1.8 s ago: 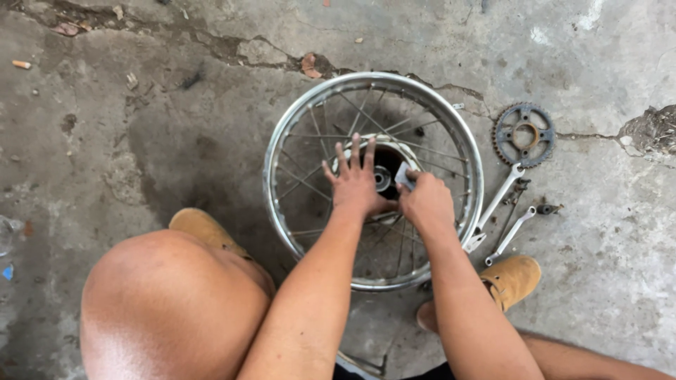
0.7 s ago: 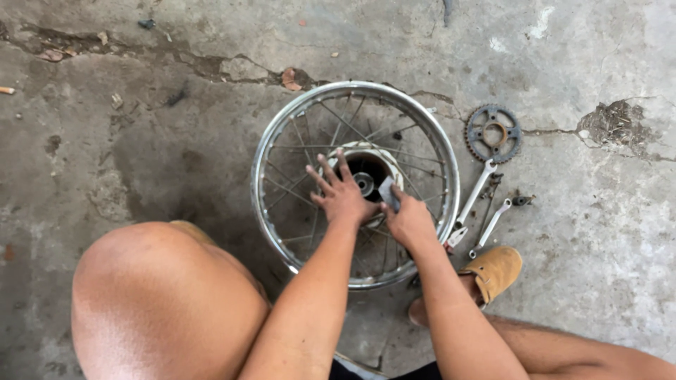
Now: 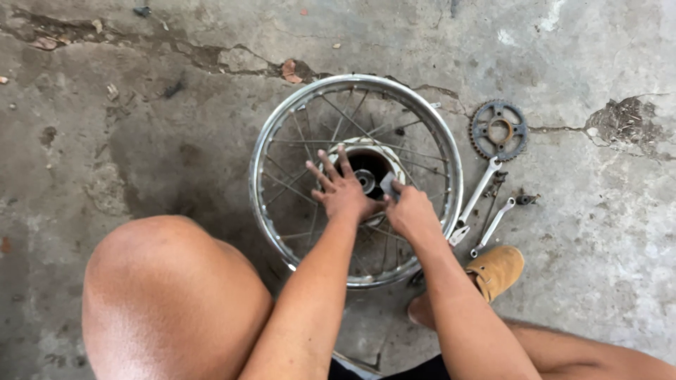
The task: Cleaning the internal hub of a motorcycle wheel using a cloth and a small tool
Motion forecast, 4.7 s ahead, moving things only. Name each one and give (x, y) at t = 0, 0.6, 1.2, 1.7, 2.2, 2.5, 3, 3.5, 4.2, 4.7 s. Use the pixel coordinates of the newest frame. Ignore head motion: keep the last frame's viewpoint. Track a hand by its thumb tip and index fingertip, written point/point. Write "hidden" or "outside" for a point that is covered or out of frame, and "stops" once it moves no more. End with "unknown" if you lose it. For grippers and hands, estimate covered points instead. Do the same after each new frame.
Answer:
spoked motorcycle wheel with chrome rim: (357, 180) (358, 180) (358, 179) (362, 179) (365, 179) stops
metal scraper with black handle: (394, 192) (392, 201) (399, 221) (401, 227) (404, 233) (404, 231) (401, 228) (401, 225) stops
left hand: (384, 206)/(338, 149) (381, 208)/(341, 149) (379, 206)/(341, 149) (379, 205)/(344, 148) (388, 206)/(351, 148) stops
right hand: (389, 200)/(392, 188) (392, 207)/(394, 198) (394, 213)/(404, 196) (403, 205)/(396, 217) (402, 206)/(412, 196) (401, 206)/(406, 200) (403, 201)/(406, 198) (401, 200)/(405, 195) (402, 195)/(405, 189) (391, 202)/(407, 193)

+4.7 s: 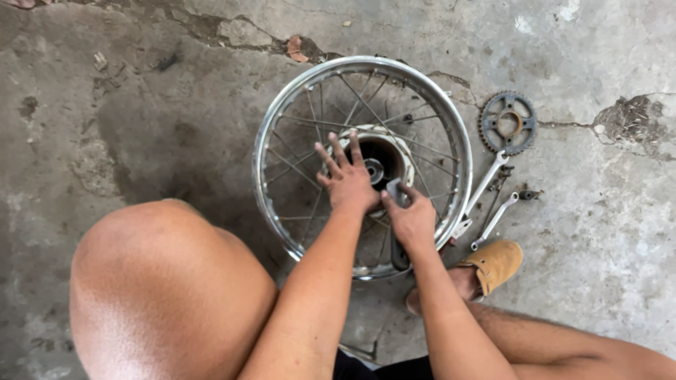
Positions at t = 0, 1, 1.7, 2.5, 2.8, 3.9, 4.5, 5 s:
metal scraper with black handle: (396, 216) (391, 209) (395, 204) (400, 203) (392, 199) stops

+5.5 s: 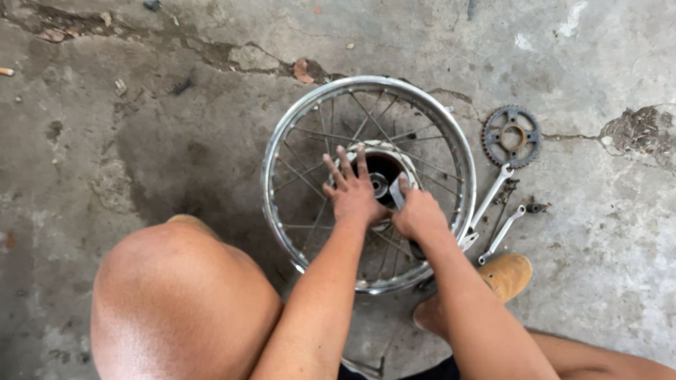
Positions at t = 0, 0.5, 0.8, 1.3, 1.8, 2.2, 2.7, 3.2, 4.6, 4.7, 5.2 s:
metal scraper with black handle: (400, 198) (402, 193) (404, 198) (403, 194) (401, 196) (401, 198) (397, 189) (398, 189) (396, 184) (392, 180) (393, 175)
left hand: (391, 213)/(358, 149) (392, 212)/(361, 149) (391, 216)/(364, 147) (388, 220)/(369, 144) (383, 223)/(371, 147) (381, 217)/(367, 145) (388, 208)/(364, 145) (391, 212)/(367, 147) (388, 218)/(374, 146) stops
right hand: (394, 208)/(402, 184) (399, 202)/(401, 174) (393, 215)/(403, 183) (394, 220)/(401, 180) (403, 209)/(398, 184) (398, 213)/(399, 181) (394, 204)/(404, 177) (398, 204)/(405, 179) (402, 198)/(402, 172) (399, 193)/(398, 166) (397, 189)/(394, 164)

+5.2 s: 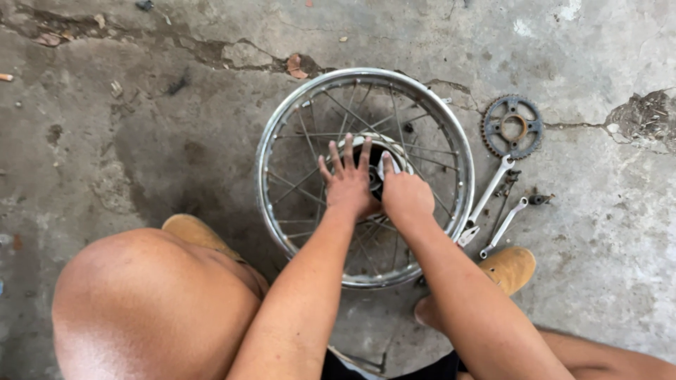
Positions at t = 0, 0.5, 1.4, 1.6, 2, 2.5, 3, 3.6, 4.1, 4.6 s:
left hand: (379, 207)/(366, 139) (382, 218)/(369, 142) (378, 221)/(375, 142) (376, 222)/(374, 143) (392, 207)/(341, 150) (390, 214)/(343, 155) (386, 220)/(345, 155) (381, 223)/(350, 151) (380, 224)/(351, 152) (374, 228)/(355, 153)
right hand: (392, 183)/(389, 158) (397, 181)/(384, 158) (393, 177)/(382, 159) (400, 183)/(387, 162) (391, 187)/(395, 165) (396, 188)/(395, 166) (399, 190)/(392, 169) (401, 192)/(391, 169) (393, 183)/(381, 164) (392, 195)/(388, 173)

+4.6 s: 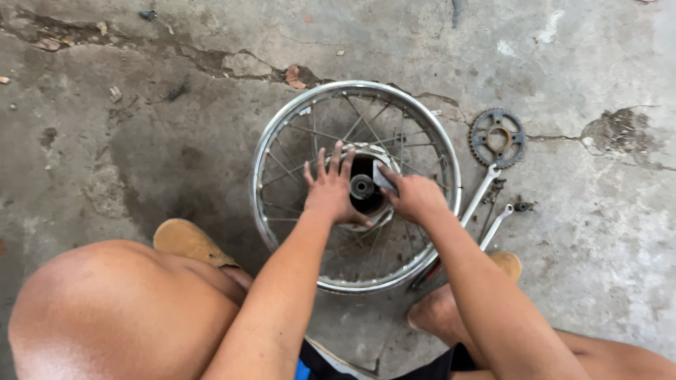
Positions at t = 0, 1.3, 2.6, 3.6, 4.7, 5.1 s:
spoked motorcycle wheel with chrome rim: (357, 187) (374, 181) (369, 180) (359, 175) (346, 176) (348, 176)
metal scraper with black handle: (384, 179) (403, 210) (390, 200) (352, 204) (330, 206) (334, 209)
left hand: (367, 226)/(349, 150) (375, 222)/(344, 165) (376, 221)/(336, 162) (343, 214)/(317, 160) (322, 216)/(295, 158) (326, 219)/(295, 167)
right hand: (386, 193)/(382, 171) (388, 195)/(388, 206) (392, 199)/(389, 190) (346, 207)/(339, 198) (327, 211)/(323, 207) (330, 215)/(335, 219)

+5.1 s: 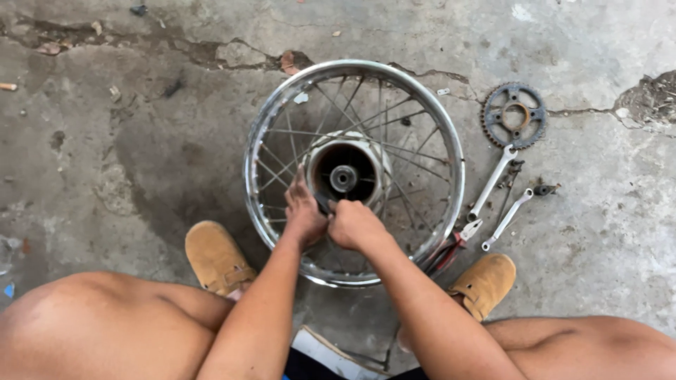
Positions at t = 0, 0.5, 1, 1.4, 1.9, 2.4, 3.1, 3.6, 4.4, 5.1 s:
metal scraper with black handle: (333, 210) (333, 212) (336, 217) (334, 215) (337, 220) stops
left hand: (331, 218)/(299, 168) (336, 220)/(301, 168) (336, 215)/(303, 167) (335, 220)/(305, 167) (340, 225)/(304, 169) stops
right hand: (328, 217)/(335, 219) (329, 218)/(328, 213) (326, 225)/(328, 210) (319, 224)/(326, 203) (337, 237)/(327, 210) (327, 227)/(328, 206) (338, 238)/(330, 214) (339, 237)/(331, 213) (339, 238)/(329, 212) (346, 243)/(330, 216)

